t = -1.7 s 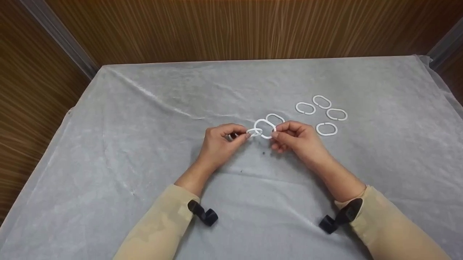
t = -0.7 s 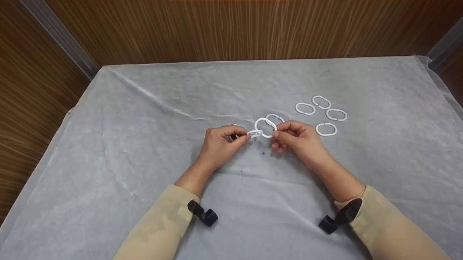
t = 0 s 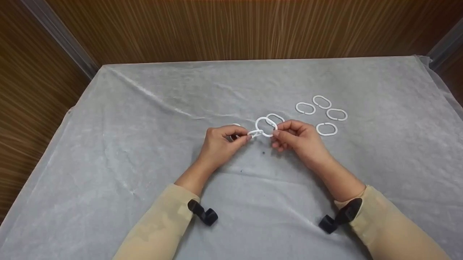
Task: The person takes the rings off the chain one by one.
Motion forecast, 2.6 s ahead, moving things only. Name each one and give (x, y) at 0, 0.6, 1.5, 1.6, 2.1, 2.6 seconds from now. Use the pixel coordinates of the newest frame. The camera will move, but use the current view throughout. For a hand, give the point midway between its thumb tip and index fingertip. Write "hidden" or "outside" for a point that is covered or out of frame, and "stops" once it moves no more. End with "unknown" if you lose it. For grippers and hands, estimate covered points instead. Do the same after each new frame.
white plastic ring: (266, 127) (266, 127) (268, 125) (268, 125) (272, 121) (292, 111)
right hand: (278, 132) (279, 131) (279, 130) (280, 130) (284, 125) (305, 112)

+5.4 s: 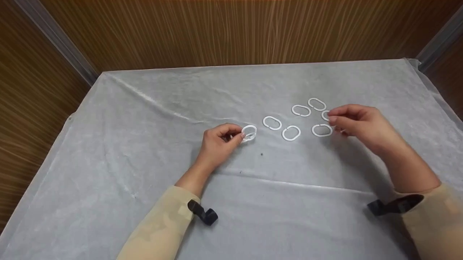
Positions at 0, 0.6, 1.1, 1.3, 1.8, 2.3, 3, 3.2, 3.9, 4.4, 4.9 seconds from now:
white plastic ring: (249, 131) (249, 132) (251, 134) (252, 136) (254, 144) (255, 147) (256, 140) (259, 136) (265, 128) stops
white plastic ring: hidden (247, 140) (248, 142) (250, 143) (250, 149) (251, 152) (249, 148) (249, 145) (254, 137) stops
white plastic ring: hidden hidden hidden hidden hidden hidden (239, 148) (240, 147) (244, 138) stops
left hand: (248, 132) (248, 132) (249, 133) (251, 135) (255, 139) (257, 140) (250, 132) (249, 130) (254, 138) stops
right hand: (332, 117) (275, 130) (270, 130) (270, 130) (264, 136) (262, 141) (268, 136) (270, 132) (276, 125) stops

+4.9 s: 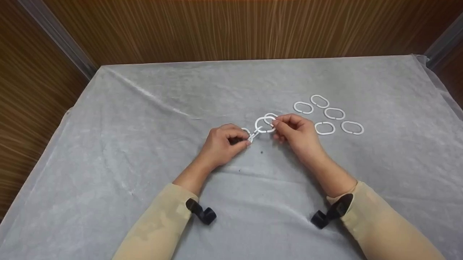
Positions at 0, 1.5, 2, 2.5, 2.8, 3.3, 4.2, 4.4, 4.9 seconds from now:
left hand: (253, 139) (247, 129) (248, 128) (249, 128) stops
right hand: (278, 122) (274, 126) (273, 127) stops

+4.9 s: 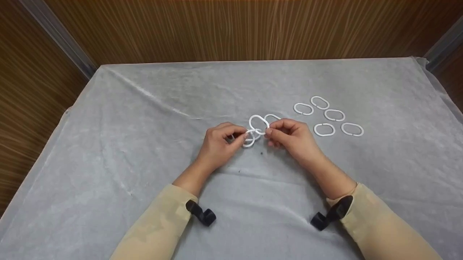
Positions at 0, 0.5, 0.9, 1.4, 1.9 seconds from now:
white plastic ring: (259, 124) (260, 124) (262, 122) (269, 115) (308, 97)
right hand: (271, 130) (271, 130) (273, 128) (281, 120) (322, 100)

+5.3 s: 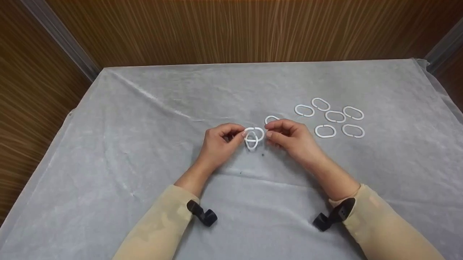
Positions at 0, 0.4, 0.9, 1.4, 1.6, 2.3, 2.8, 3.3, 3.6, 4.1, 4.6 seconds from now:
left hand: (250, 131) (251, 131) (252, 132) (252, 132) (252, 132) (252, 133) (254, 137) (254, 139) (254, 140) (256, 141) (257, 142)
right hand: (270, 130) (267, 133) (267, 134) (267, 138) (267, 138) (269, 134) (269, 134) (268, 136) (267, 136) stops

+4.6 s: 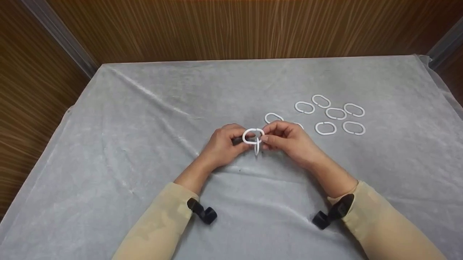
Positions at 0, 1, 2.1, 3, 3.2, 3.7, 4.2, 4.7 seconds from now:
white plastic ring: (253, 136) (260, 134) (262, 131) (263, 135) (264, 136) (265, 139) stops
white plastic ring: (257, 146) (254, 147) (256, 143) (254, 136) (254, 136) (254, 136) (254, 137) (251, 136)
right hand: (265, 137) (272, 132) stops

